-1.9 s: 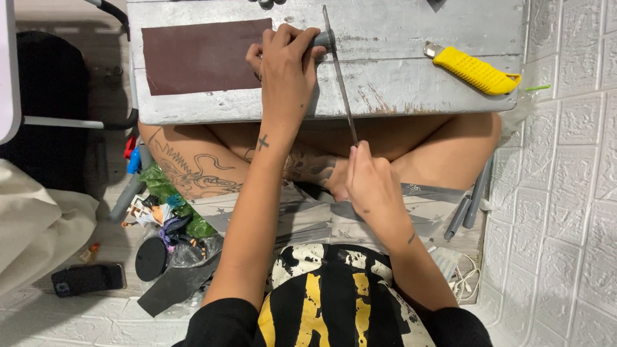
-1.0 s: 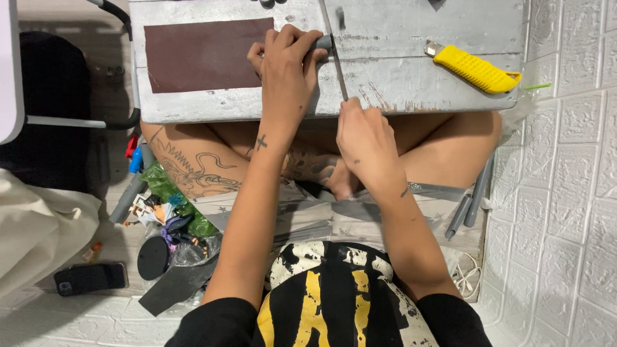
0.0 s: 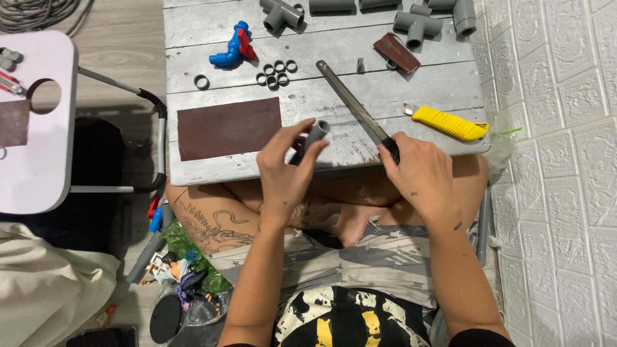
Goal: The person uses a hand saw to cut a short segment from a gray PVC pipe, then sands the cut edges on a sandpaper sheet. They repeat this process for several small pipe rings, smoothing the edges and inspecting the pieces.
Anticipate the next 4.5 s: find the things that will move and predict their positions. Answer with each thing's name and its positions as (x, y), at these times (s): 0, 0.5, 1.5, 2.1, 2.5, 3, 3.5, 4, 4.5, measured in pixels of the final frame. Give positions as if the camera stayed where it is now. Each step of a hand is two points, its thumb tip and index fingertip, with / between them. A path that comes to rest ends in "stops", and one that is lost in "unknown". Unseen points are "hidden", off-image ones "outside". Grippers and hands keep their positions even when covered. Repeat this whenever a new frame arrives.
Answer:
gray PVC pipe with slanted end: (308, 145) (321, 61) (337, 55) stops
small gray PVC ring: (361, 66) (361, 66) (361, 119) (352, 146) (348, 150) (339, 142) (314, 130) (320, 142) (320, 148)
large brown sandpaper sheet: (229, 128) (229, 128) (232, 149) (307, 123) stops
left hand: (330, 142)/(316, 120) (344, 73)/(335, 61) (223, 171)/(213, 159) (322, 167)/(318, 148) (341, 154)/(341, 151) (290, 139)/(286, 145) (194, 131)/(202, 135) (324, 151)/(320, 134) (323, 146)/(326, 145)
right hand: (384, 148)/(396, 151) (392, 103)/(385, 88) (359, 142)/(361, 124) (354, 163)/(356, 146) (350, 166)/(357, 157) (337, 151)/(340, 142) (373, 136)/(368, 132) (361, 146)/(354, 135) (411, 105)/(411, 93)

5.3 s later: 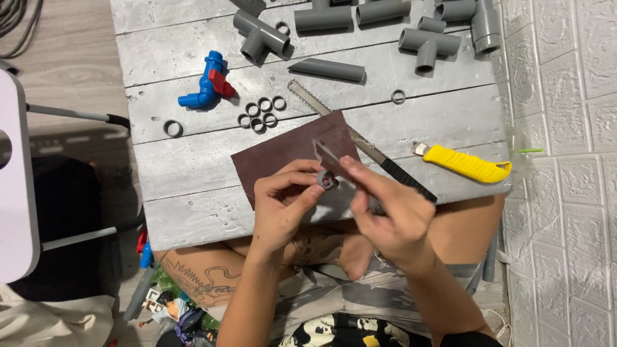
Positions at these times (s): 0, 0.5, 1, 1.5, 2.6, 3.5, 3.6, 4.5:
small gray PVC ring: (326, 179) (317, 179) (306, 178) hidden hidden (280, 228) (276, 209) (259, 178)
small folded brown sandpaper: (331, 159) (305, 180) (327, 155) (311, 162) (290, 191) (379, 102) stops
left hand: (326, 187)/(326, 181) (311, 186)/(314, 196) (308, 182)/(306, 185) (311, 181)/(313, 184) (285, 178)/(288, 179) (281, 241)/(276, 223) (276, 220)/(274, 204) (263, 177)/(257, 169)
right hand: (358, 189)/(352, 176) (336, 201)/(325, 185) (340, 195)/(340, 170) (328, 199)/(322, 177) (319, 221)/(306, 208) (308, 106)/(296, 104) (305, 105)/(296, 103) (282, 133)/(278, 127)

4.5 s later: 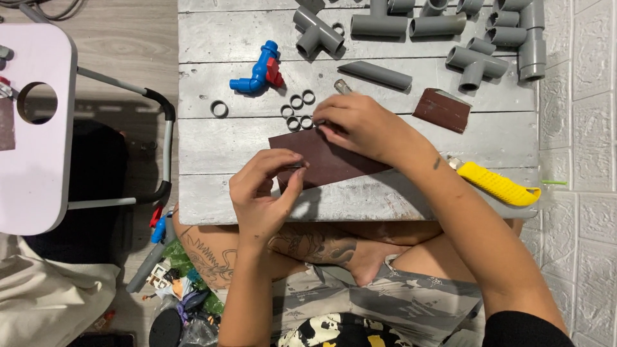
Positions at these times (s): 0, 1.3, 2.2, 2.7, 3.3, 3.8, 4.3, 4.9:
small gray PVC ring: (300, 166) (334, 202) (321, 185) (337, 182) (374, 152) (328, 169) stops
small gray PVC ring: hidden (354, 197) (344, 159) (324, 84) stops
left hand: (303, 165)/(300, 157) (348, 209)/(331, 179) (331, 188)/(314, 162) (340, 188)/(323, 155) (325, 156)/(327, 137) (322, 170)/(318, 150) (283, 174)/(295, 179) (299, 117)/(297, 94)
right hand: (319, 128)/(316, 122) (364, 205)/(360, 192) (352, 162)/(347, 161) (344, 183)/(340, 173) (370, 159)/(372, 160) (421, 171)/(426, 143) (400, 173)/(387, 151) (367, 198)/(351, 170)

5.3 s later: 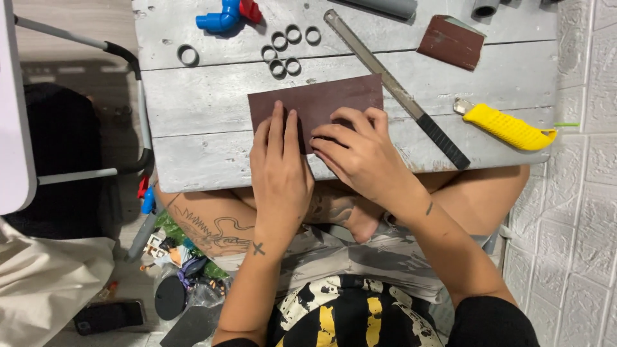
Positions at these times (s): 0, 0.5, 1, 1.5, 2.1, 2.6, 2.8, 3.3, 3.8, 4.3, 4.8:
small gray PVC ring: (316, 142) (324, 134) (323, 128) (325, 120) (353, 115) (359, 145) (375, 178) (378, 181) (358, 161) (359, 152) (359, 152)
left hand: (294, 145)/(293, 113) (309, 141)/(295, 110) (309, 139)/(296, 111) (306, 139)/(296, 111) (306, 137)/(296, 109) (307, 139)/(302, 112) (328, 155)/(326, 138) (379, 177)/(368, 174) (346, 153)/(348, 146) (344, 145)/(355, 136) (356, 156)/(355, 142)
right hand: (316, 146)/(313, 142) (327, 138)/(323, 139) (328, 131)/(319, 134) (333, 120)/(324, 124) (358, 119)/(351, 116) (359, 146)/(362, 156) (370, 199)/(385, 181) (370, 205)/(384, 188) (362, 170)/(363, 162) (362, 157)/(360, 156) (366, 155)/(362, 152)

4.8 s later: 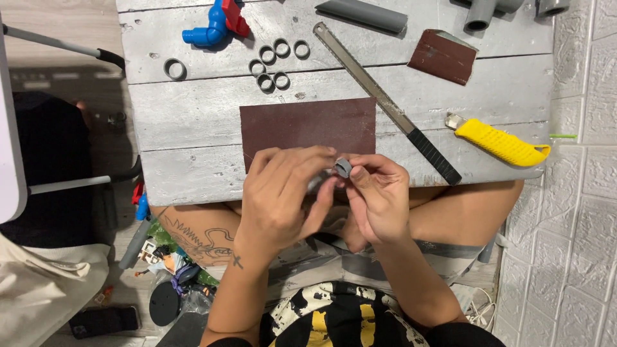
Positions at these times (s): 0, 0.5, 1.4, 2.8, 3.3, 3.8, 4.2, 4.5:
small gray PVC ring: (342, 168) (343, 165) (331, 133) (343, 123) (341, 137) (329, 127) (322, 138) (341, 151)
left hand: (336, 175)/(335, 161) (341, 172)/(341, 172) (301, 155)/(301, 131) (305, 156)/(304, 130) stops
right hand: (353, 169)/(349, 165) (349, 169)/(346, 157) (337, 142)/(335, 127) (341, 127)/(340, 115) (341, 146)/(337, 129) (329, 131)/(326, 118) (328, 140)/(324, 128) (338, 157)/(335, 142)

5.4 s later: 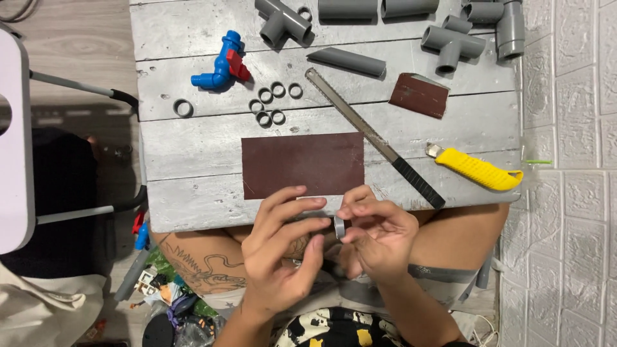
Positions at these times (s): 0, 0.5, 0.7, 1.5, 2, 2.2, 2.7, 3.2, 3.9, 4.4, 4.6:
small gray PVC ring: (339, 227) (335, 222) (332, 219) (325, 209) (331, 191) (341, 154) (372, 89) (356, 92) (328, 83) (347, 91) (347, 95)
small folded brown sandpaper: (419, 95) (419, 95) (419, 95) (419, 95) (419, 95) (419, 95) (420, 102) (411, 90) (421, 39) (468, 145) (443, 113)
yellow utility knife: (476, 169) (476, 169) (476, 169) (476, 169) (476, 169) (476, 169) (476, 169) (476, 169) (466, 158) (458, 148) (485, 125)
left hand: (320, 231)/(325, 224) (340, 234)/(332, 227) (324, 221)/(328, 222) (313, 209)/(314, 212) (287, 179)/(285, 192) (345, 173)/(346, 141) (374, 102)/(389, 77) (358, 105)/(351, 81) (329, 89)/(325, 75) (349, 104)/(344, 85) (347, 107)/(342, 87)
right hand: (343, 241)/(354, 213) (339, 231)/(350, 211) (335, 227)/(348, 208) (320, 216)/(333, 203) (334, 197)/(327, 172) (347, 159)/(343, 116) (415, 111)/(424, 67) (401, 93)/(390, 57) (405, 38)/(384, 12) (467, 138)/(457, 135) (436, 111)/(421, 100)

